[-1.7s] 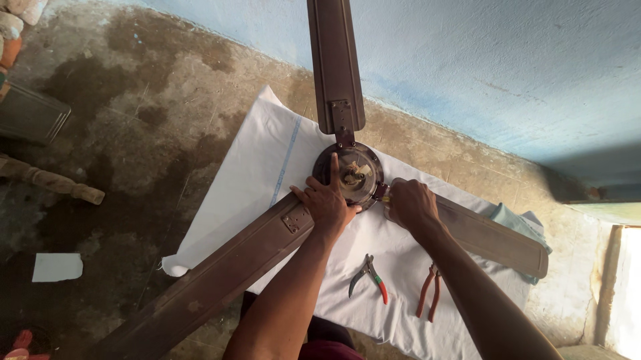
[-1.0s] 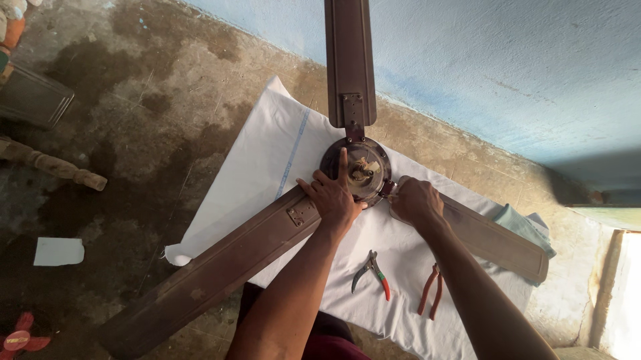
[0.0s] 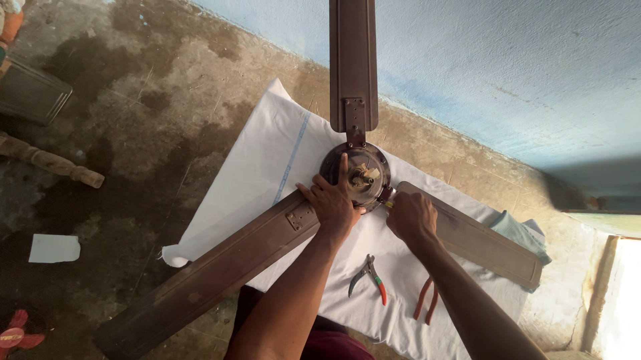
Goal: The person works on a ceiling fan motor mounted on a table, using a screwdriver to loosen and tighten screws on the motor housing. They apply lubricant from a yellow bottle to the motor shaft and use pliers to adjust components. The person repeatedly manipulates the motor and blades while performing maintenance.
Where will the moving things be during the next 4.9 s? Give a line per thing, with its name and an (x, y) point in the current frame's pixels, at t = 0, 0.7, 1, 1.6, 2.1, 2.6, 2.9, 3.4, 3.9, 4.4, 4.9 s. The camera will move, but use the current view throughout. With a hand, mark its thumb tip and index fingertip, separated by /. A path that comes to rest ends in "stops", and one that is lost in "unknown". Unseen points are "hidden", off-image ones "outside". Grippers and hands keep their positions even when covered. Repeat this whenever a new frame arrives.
right hand: (391, 210)/(394, 206) (398, 205)/(402, 203) (399, 210)/(397, 202) (400, 198)/(400, 198) (397, 200)/(394, 199) (398, 205)/(405, 204) (396, 205)/(399, 196) (393, 198)/(390, 197) (392, 205)/(394, 200) (395, 200)/(412, 204) (395, 201)/(413, 210)

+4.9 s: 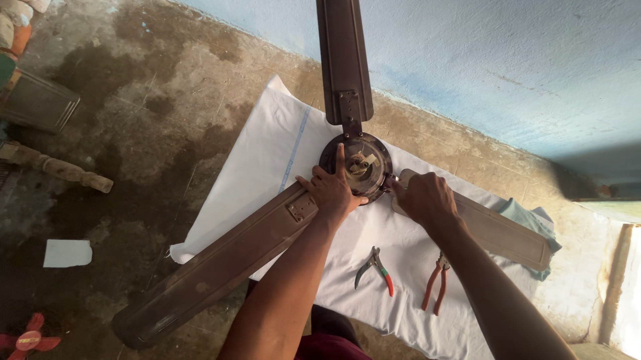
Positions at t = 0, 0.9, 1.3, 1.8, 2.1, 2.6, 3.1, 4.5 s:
right hand: (395, 189)/(414, 197) (401, 193)/(400, 187) (397, 192)/(411, 202) (387, 198)/(397, 190) (396, 192)/(394, 190) (394, 185)/(403, 191) (385, 184)/(403, 187) (392, 185)/(407, 192)

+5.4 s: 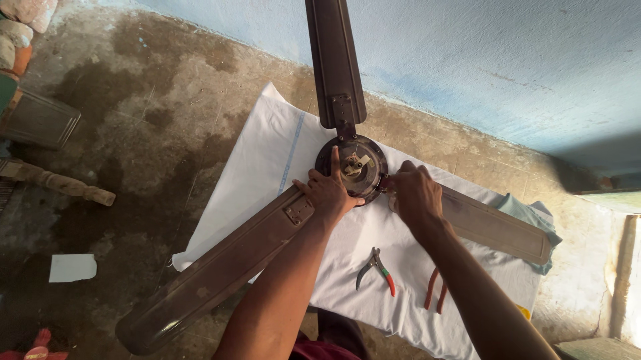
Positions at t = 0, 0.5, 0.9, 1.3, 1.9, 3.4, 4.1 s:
green and yellow screwdriver: (392, 188) (414, 217) (397, 244) stops
right hand: (396, 190)/(391, 184) (411, 221)/(415, 215) (400, 247)/(399, 243) (394, 219)/(396, 218) (378, 184)/(384, 187) (386, 175)/(389, 176) (386, 178)/(386, 173)

